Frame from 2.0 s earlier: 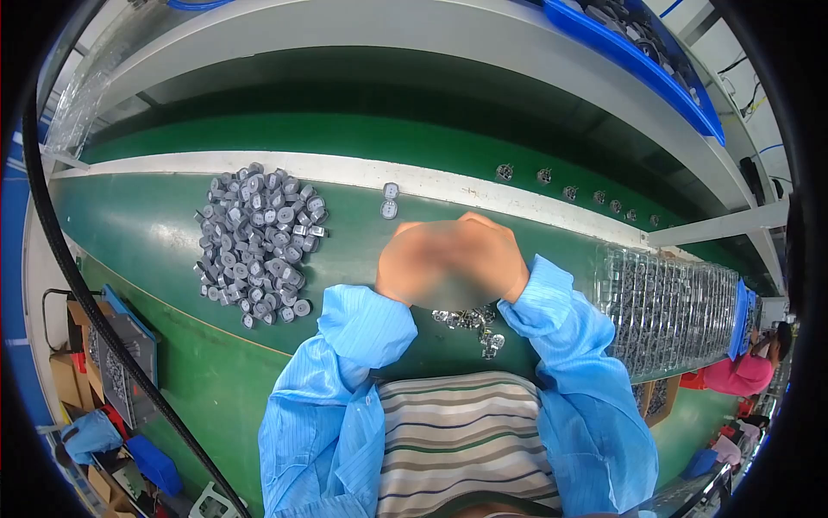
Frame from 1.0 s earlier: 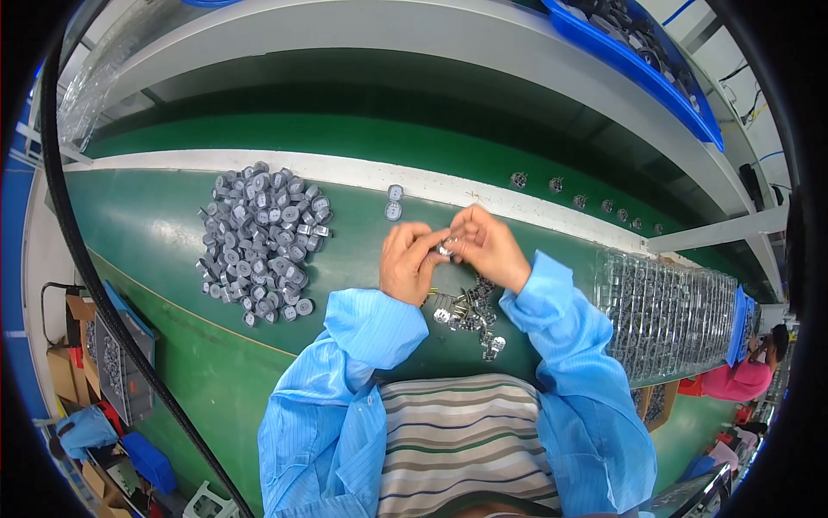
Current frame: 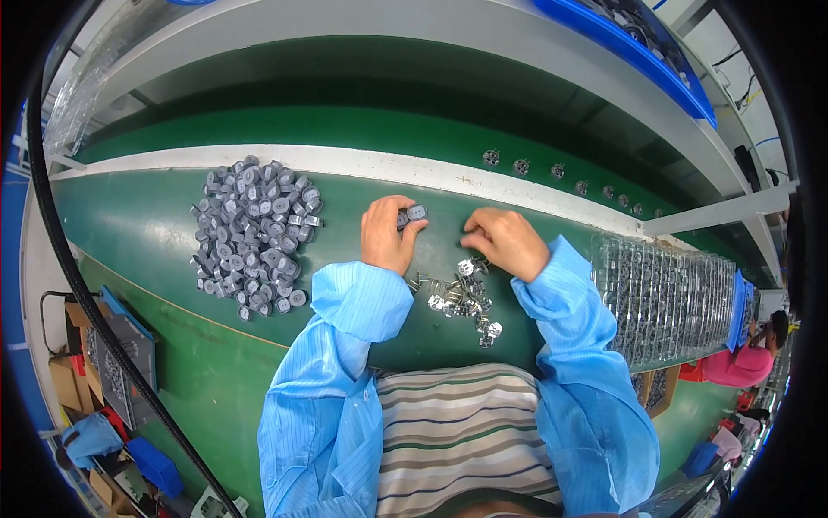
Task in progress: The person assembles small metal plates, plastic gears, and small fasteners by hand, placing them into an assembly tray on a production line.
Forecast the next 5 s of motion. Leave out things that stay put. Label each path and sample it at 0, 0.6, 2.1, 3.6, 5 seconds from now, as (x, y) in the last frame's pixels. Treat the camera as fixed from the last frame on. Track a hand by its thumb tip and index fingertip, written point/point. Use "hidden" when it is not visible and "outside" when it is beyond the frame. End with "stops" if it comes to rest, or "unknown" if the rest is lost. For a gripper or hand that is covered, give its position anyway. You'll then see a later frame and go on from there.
gray plastic gear housing: (417, 212) (428, 217) (436, 227) (549, 160) (549, 160)
gray plastic gear housing: (401, 220) (411, 226) hidden (446, 223) (472, 158)
left hand: (422, 224)/(411, 203) (435, 227)/(421, 209) (439, 235)/(438, 217) (444, 242)/(440, 217) (320, 165)/(287, 153)
right hand: (468, 238)/(472, 231) (458, 274)/(456, 261) (443, 226)/(442, 215) (447, 218)/(448, 212) (484, 171)/(485, 157)

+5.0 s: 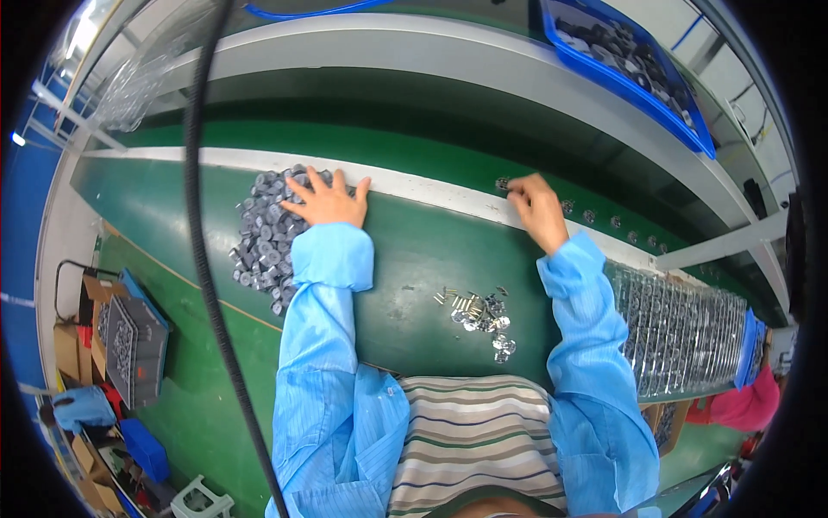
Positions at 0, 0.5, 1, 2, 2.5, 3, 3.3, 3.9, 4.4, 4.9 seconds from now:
gray plastic gear housing: (503, 185) (537, 178) stops
gray plastic gear housing: hidden hidden (490, 219) (486, 226) (484, 229) (486, 231) (494, 226) (513, 180) (538, 178) (538, 178)
gray plastic gear housing: hidden hidden hidden (454, 253) (452, 256) (454, 259) (457, 261) (445, 245) (436, 234) (456, 242)
left hand: (365, 182)/(335, 167) (421, 248)/(427, 239) (452, 244)/(443, 243) (463, 258)/(469, 241) (471, 268)/(474, 243) (474, 273)/(466, 250) (470, 266)/(466, 259) (449, 248)/(451, 234) (445, 243)/(443, 218) (456, 254)/(460, 232)
right hand: (512, 202)/(513, 189) (494, 280)/(498, 273) (486, 244)/(488, 236) (478, 256)/(479, 250) (479, 251)/(484, 245) (473, 254)/(482, 249) (475, 251)/(479, 245) (511, 183)/(513, 180) (444, 305)/(444, 293) (481, 256)/(487, 257)

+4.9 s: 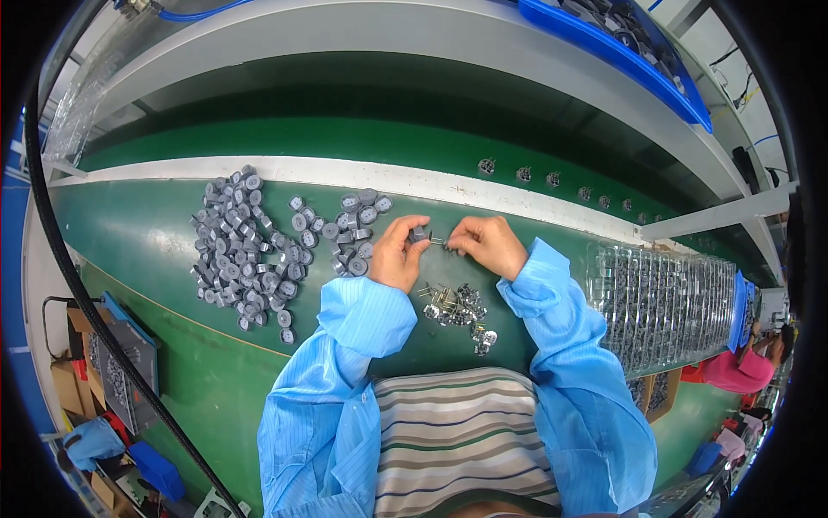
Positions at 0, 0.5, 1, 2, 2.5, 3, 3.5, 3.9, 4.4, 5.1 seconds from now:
gray plastic gear housing: (486, 166) (486, 166) (486, 166) (486, 166) (486, 166) (519, 170) (540, 173) (551, 180) stops
gray plastic gear housing: (419, 233) (446, 243) (431, 242) (436, 251) (466, 208) (492, 168) (508, 171) stops
gray plastic gear housing: hidden hidden hidden hidden hidden hidden hidden hidden (388, 219) (441, 239)
small round metal plate: (439, 242) (456, 241) (456, 238) (432, 249) hidden hidden hidden hidden hidden hidden
small round metal plate: hidden (441, 265) (441, 265) (441, 265) (441, 265) (441, 265) (441, 265) (441, 265) (444, 237) (436, 245)
left hand: (423, 243)/(425, 219) (441, 262)/(441, 235) (438, 254)/(430, 231) (441, 260)/(438, 234) (445, 259)/(439, 233) (451, 257)/(438, 225) (441, 254)/(438, 233) (400, 223)/(401, 201) (386, 223)/(384, 206) (432, 252)/(433, 231)
right hand: (450, 244)/(457, 243) (458, 240)/(454, 233) (461, 236)/(461, 230) (442, 245)/(446, 240) (437, 244)/(440, 228) (481, 163)/(481, 154) (536, 193)/(526, 180) (505, 206)/(501, 191) (455, 243)/(447, 238) (442, 239)/(446, 233)

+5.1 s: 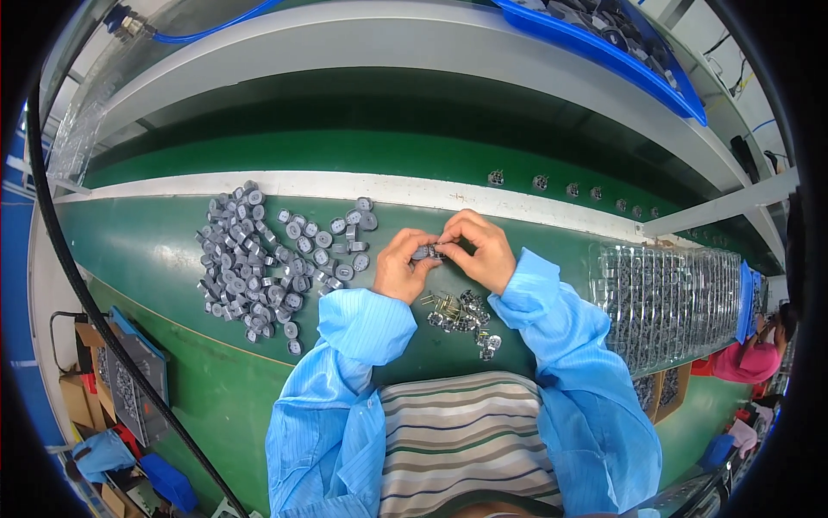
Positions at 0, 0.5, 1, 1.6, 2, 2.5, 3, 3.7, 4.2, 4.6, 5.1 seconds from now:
gray plastic gear housing: (433, 251) (434, 251) (456, 180) (510, 179) stops
gray plastic gear housing: (419, 253) (402, 241) (388, 232) (406, 225) (416, 232) (419, 243) (447, 176) (474, 176) stops
gray plastic gear housing: hidden hidden hidden hidden hidden hidden hidden (400, 233) (418, 239) (421, 240) (425, 243)
small round metal plate: hidden hidden hidden hidden hidden hidden hidden hidden hidden (457, 234) (435, 243)
left hand: (434, 260)/(434, 238) (434, 256)/(435, 237) (414, 235)/(409, 207) (416, 237)/(407, 211) (422, 247)/(419, 221) (435, 255)/(430, 233) (410, 228)/(390, 199) (414, 236)/(413, 218) (431, 247)/(423, 219) stops
right hand: (443, 246)/(447, 240) (441, 244)/(441, 237) (463, 187)/(463, 181) (443, 256)/(450, 243) (443, 241)/(448, 231) (438, 242)/(443, 235) (459, 175)/(460, 171) (446, 277)/(448, 267) (453, 254)/(443, 245) (463, 233)/(461, 224) (440, 237)/(441, 231)

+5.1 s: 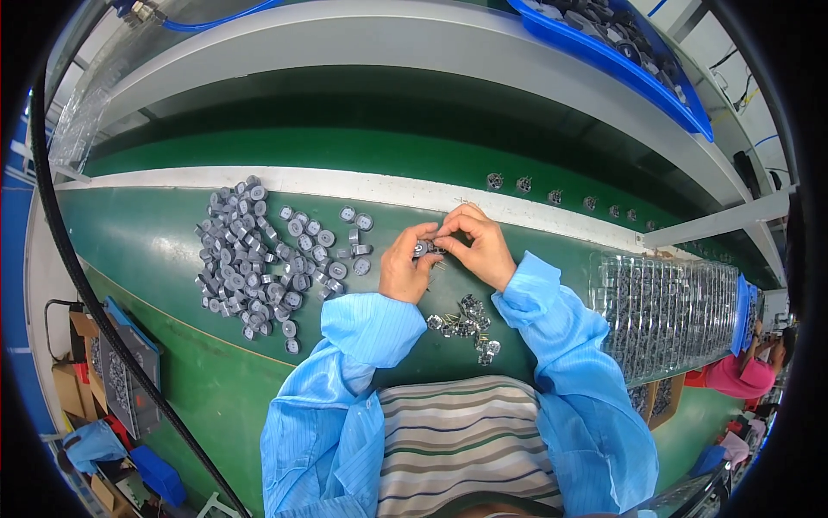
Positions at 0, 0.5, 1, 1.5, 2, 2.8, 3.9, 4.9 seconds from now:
gray plastic gear housing: (436, 246) (430, 243) (453, 176) (511, 187) stops
gray plastic gear housing: (420, 249) (409, 239) (399, 230) (412, 225) (408, 229) (431, 244) (463, 183) (463, 183)
gray plastic gear housing: hidden hidden hidden hidden hidden hidden (383, 233) (428, 244)
small round metal plate: hidden hidden (439, 264) (443, 246) (449, 248) (433, 243) hidden hidden
left hand: (436, 254)/(431, 225) (432, 245)/(432, 225) (407, 226)/(414, 209) (403, 223)/(416, 211) (421, 242)/(413, 217) (432, 253)/(434, 229) (391, 237)/(386, 222) (427, 248)/(427, 230)
right hand: (442, 240)/(444, 234) (439, 230)/(431, 222) (469, 167)/(470, 157) (451, 242)/(453, 237) (453, 254)/(446, 246) (442, 239)/(447, 232) (436, 259)/(436, 244) (445, 238)/(447, 231)

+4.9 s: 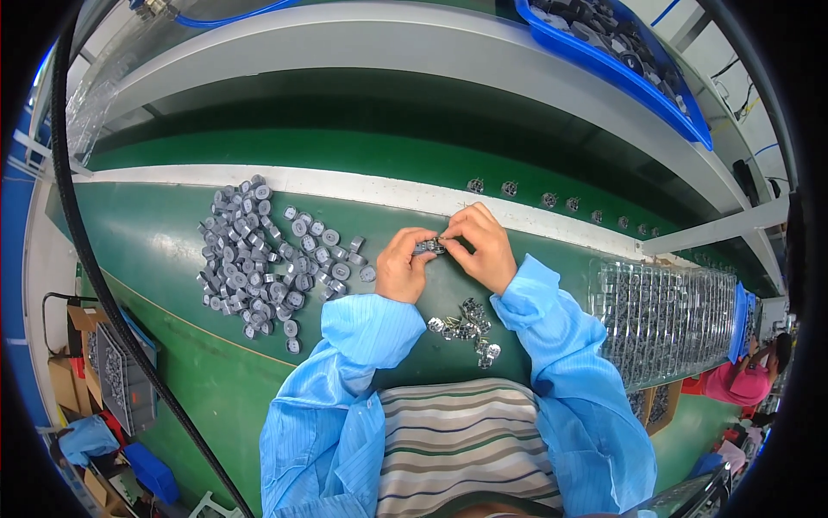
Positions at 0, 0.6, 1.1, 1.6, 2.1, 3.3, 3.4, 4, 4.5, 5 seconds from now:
gray plastic gear housing: (436, 245) (429, 241) (469, 175) stops
gray plastic gear housing: (420, 247) (412, 236) (404, 226) (412, 231) (425, 241) (438, 252) (437, 251) (436, 251) (437, 253) (462, 177)
small round metal plate: hidden hidden hidden hidden (457, 235) (439, 252) (439, 251) (438, 251) (438, 253) (462, 177)
left hand: (429, 251)/(431, 233) (428, 250)/(431, 233) (414, 232)/(408, 209) (425, 237)/(418, 214) (431, 250)/(428, 226) (431, 254)/(434, 237) (429, 253)/(433, 237) (436, 258)/(433, 238) (437, 259)/(435, 240) (440, 250)/(426, 216)
right hand: (448, 242)/(450, 235) (437, 239)/(432, 227) (463, 233)/(461, 220) (460, 277)/(459, 273) (464, 246)/(465, 235) (445, 248)/(453, 243) (445, 249)/(453, 240) (447, 248)/(455, 244) (447, 249)/(453, 241) (468, 172)/(465, 162)

